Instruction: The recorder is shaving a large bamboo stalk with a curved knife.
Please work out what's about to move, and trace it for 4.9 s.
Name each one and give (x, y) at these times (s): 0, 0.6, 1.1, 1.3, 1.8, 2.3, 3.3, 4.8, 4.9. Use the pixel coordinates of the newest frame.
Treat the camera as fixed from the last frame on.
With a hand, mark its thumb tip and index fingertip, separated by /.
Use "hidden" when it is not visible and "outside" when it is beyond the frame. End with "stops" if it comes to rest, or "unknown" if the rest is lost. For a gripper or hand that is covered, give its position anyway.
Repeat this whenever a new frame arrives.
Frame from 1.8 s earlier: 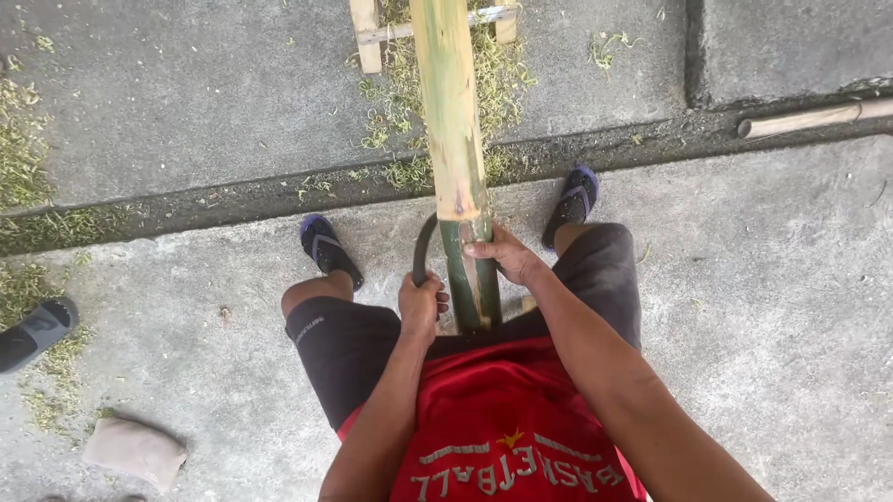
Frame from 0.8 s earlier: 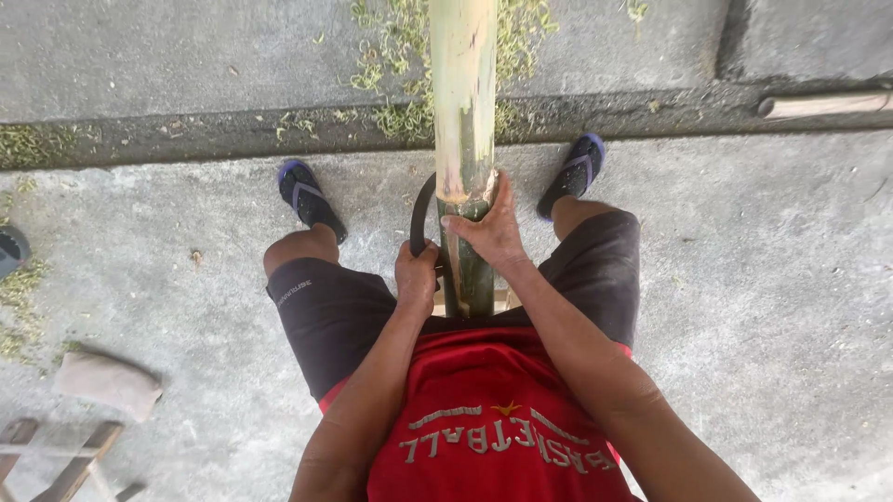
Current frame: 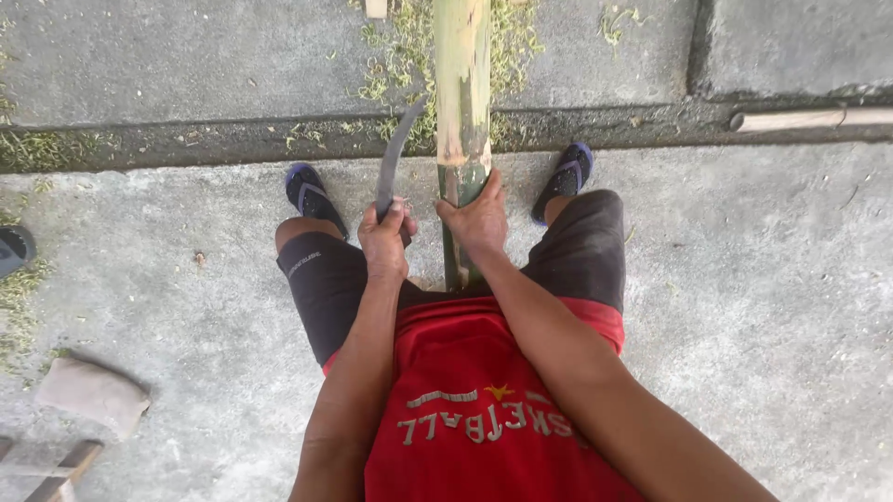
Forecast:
curved knife: (388, 173) (409, 164) (431, 165) (431, 129) (433, 72) (437, 67) (436, 135) (433, 117) (433, 123)
left hand: (397, 204)/(397, 203) (400, 194)/(405, 201) (415, 186)/(413, 198) (416, 150)/(408, 165) (418, 85)/(402, 98) (420, 81)/(403, 86) (419, 149)/(406, 159) (416, 133)/(405, 147) (418, 139)/(404, 151)
right hand: (436, 207)/(502, 168) (437, 203)/(499, 164) (489, 164)/(500, 140) (481, 96)/(480, 88) (482, 59)/(491, 63) (486, 62)/(492, 63) (486, 127)/(495, 133) (478, 105)/(486, 111) (478, 113)/(488, 116)

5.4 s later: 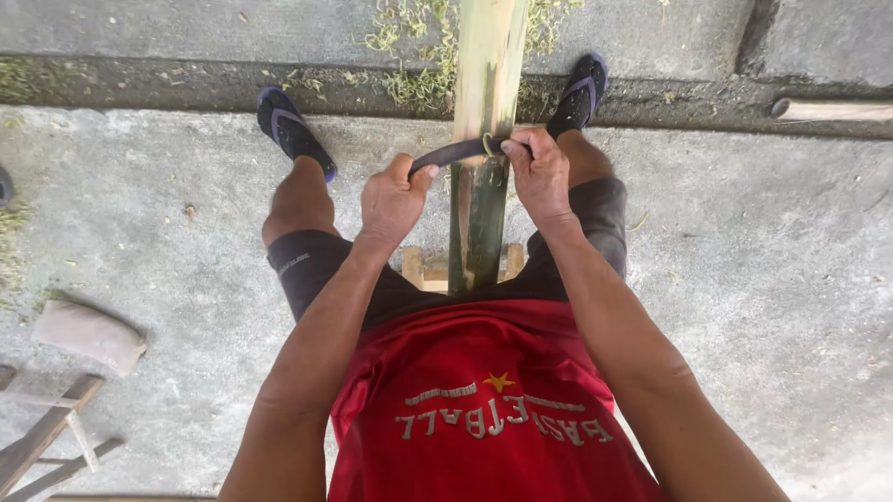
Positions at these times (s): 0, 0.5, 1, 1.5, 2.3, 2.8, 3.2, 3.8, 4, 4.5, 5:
curved knife: (452, 152) (458, 59) (457, 95) (447, 145) (461, 87) (450, 154) (452, 54) (455, 145) (455, 168) (455, 82) (459, 50)
left hand: (431, 168)/(416, 179) (435, 76)/(421, 86) (434, 114)/(422, 123) (432, 162)/(420, 171) (438, 104)/(424, 115) (433, 167)/(418, 173) (430, 78)/(418, 90) (438, 156)/(426, 162) (438, 182)/(428, 191) (432, 99)/(416, 106) (437, 67)/(423, 83)
right hand: (509, 137)/(519, 139) (518, 48)/(530, 50) (514, 84)/(523, 91) (506, 135)/(514, 136) (523, 82)/(530, 87) (515, 149)/(522, 147) (516, 42)/(525, 48) (520, 139)/(528, 141) (516, 162)/(523, 164) (523, 77)/(531, 81) (537, 40)/(536, 51)

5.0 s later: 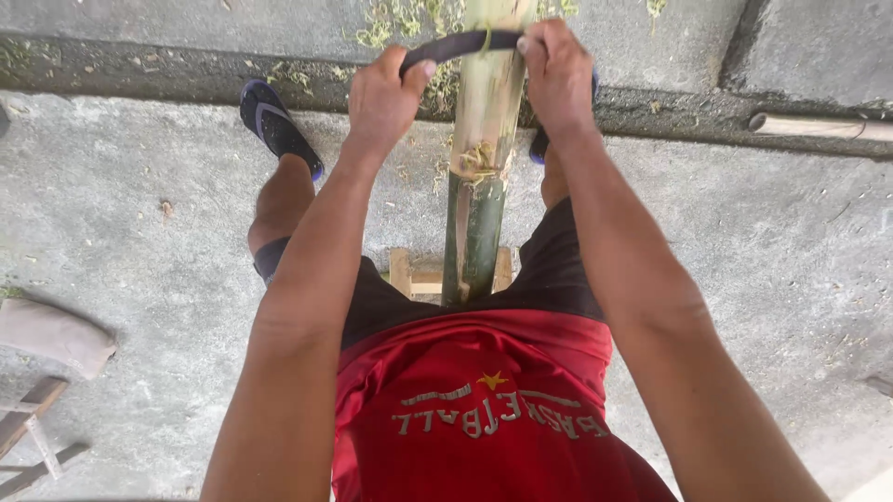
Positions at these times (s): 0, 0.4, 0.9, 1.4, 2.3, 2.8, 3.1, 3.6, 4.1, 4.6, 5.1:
curved knife: (452, 46) (449, 122) (458, 60) (453, 72) (437, 104) (449, 72) (446, 135) (467, 87) (453, 162) (452, 114) (455, 131)
left hand: (429, 63)/(413, 79) (425, 136)/(407, 149) (434, 77)/(418, 89) (427, 93)/(414, 108) (419, 136)/(395, 149) (431, 85)/(415, 103) (428, 146)/(416, 161) (441, 103)/(424, 117) (426, 184)/(418, 189) (424, 144)/(414, 145) (429, 156)/(413, 158)
right hand: (531, 39)/(530, 50) (520, 118)/(524, 126) (529, 56)/(535, 56) (529, 60)/(532, 66) (517, 92)/(518, 99) (522, 60)/(529, 66) (514, 131)/(522, 137) (534, 84)/(538, 86) (511, 154)/(518, 153) (509, 100)/(518, 98) (517, 115)/(514, 121)

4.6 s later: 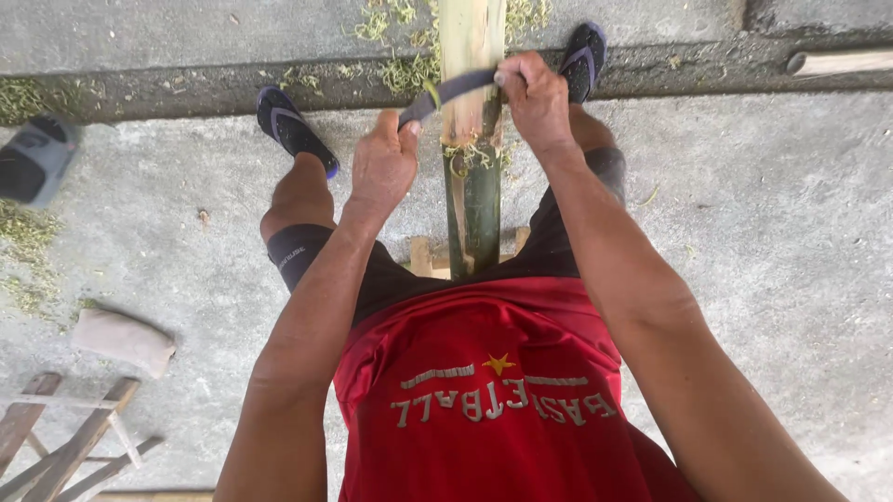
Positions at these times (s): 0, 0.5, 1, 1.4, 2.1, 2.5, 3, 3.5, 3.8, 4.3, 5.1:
curved knife: (440, 93) (445, 110) (442, 113) (443, 124) (466, 116) (445, 81) (478, 123) (467, 113) (439, 74) (482, 179) (479, 123)
left hand: (413, 125)/(404, 127) (419, 136)/(404, 141) (420, 138)/(408, 144) (408, 141)/(397, 151) (432, 128)/(424, 136) (423, 121)/(413, 113) (444, 146)/(442, 144) (434, 126)/(433, 134) (422, 109)/(416, 111) (450, 182)/(440, 191) (443, 131)/(436, 144)
right hand: (498, 73)/(507, 70) (511, 89)/(508, 96) (502, 98)/(510, 98) (507, 127)/(514, 119) (605, 152)/(635, 142) (611, 155)/(635, 144) (609, 153)/(631, 144) stops

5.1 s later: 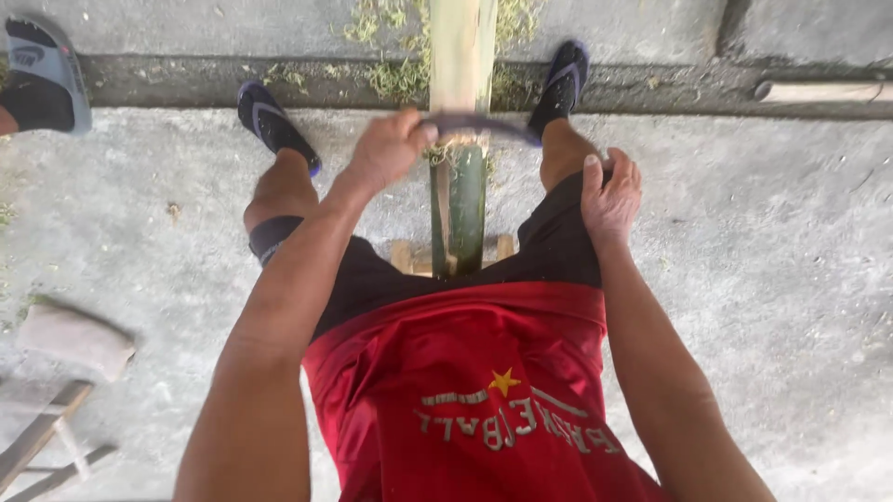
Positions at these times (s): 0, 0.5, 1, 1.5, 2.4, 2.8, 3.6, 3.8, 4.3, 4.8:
curved knife: (469, 121) (461, 92) (422, 60) (461, 126) (451, 112) (461, 160) (313, 119) (313, 110) (321, 116) (325, 119)
left hand: (433, 128)/(426, 142) (422, 110)/(408, 126) (400, 97)/(403, 108) (428, 144)/(426, 150) (415, 133)/(411, 150) (431, 171)/(425, 178) (319, 165)/(320, 177) (315, 150)/(320, 163) (323, 149)/(325, 163) (333, 157)/(332, 167)
right hand: (589, 159)/(611, 151) (588, 159)/(611, 151) (601, 156)/(610, 150) (603, 155)/(609, 153) (598, 159)/(609, 153) (598, 158)/(609, 153) (448, 66)/(518, 6) (418, 2)/outside outside (508, 95)/(514, 93)

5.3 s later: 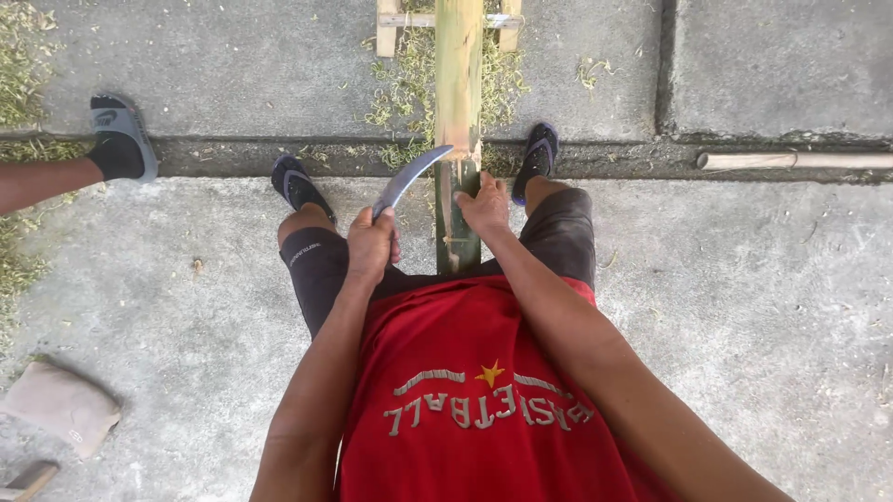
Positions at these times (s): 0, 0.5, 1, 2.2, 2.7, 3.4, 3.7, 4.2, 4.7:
curved knife: (403, 179) (427, 148) (463, 178) (358, 159) (376, 194) (392, 202) (408, 154) (441, 132) (435, 135)
large bamboo stalk: (458, 128) (458, 128) (458, 128) (461, 140) (456, 149) (466, 159) (467, 146) (469, 151) (463, 139)
left hand: (390, 210)/(390, 221) (413, 170)/(413, 172) (443, 185)/(434, 188) (369, 199)/(370, 203) (382, 221)/(381, 228) (398, 229)/(397, 237) (404, 182)/(406, 190) (424, 157)/(423, 166) (422, 159)/(419, 162)
right hand: (457, 195)/(485, 171) (431, 249)/(480, 230) (431, 244)/(476, 226) (439, 244)/(479, 224) (448, 225)/(461, 205) (446, 220)/(482, 200) (441, 225)/(490, 206) (446, 221)/(492, 208) (441, 216)/(487, 205)

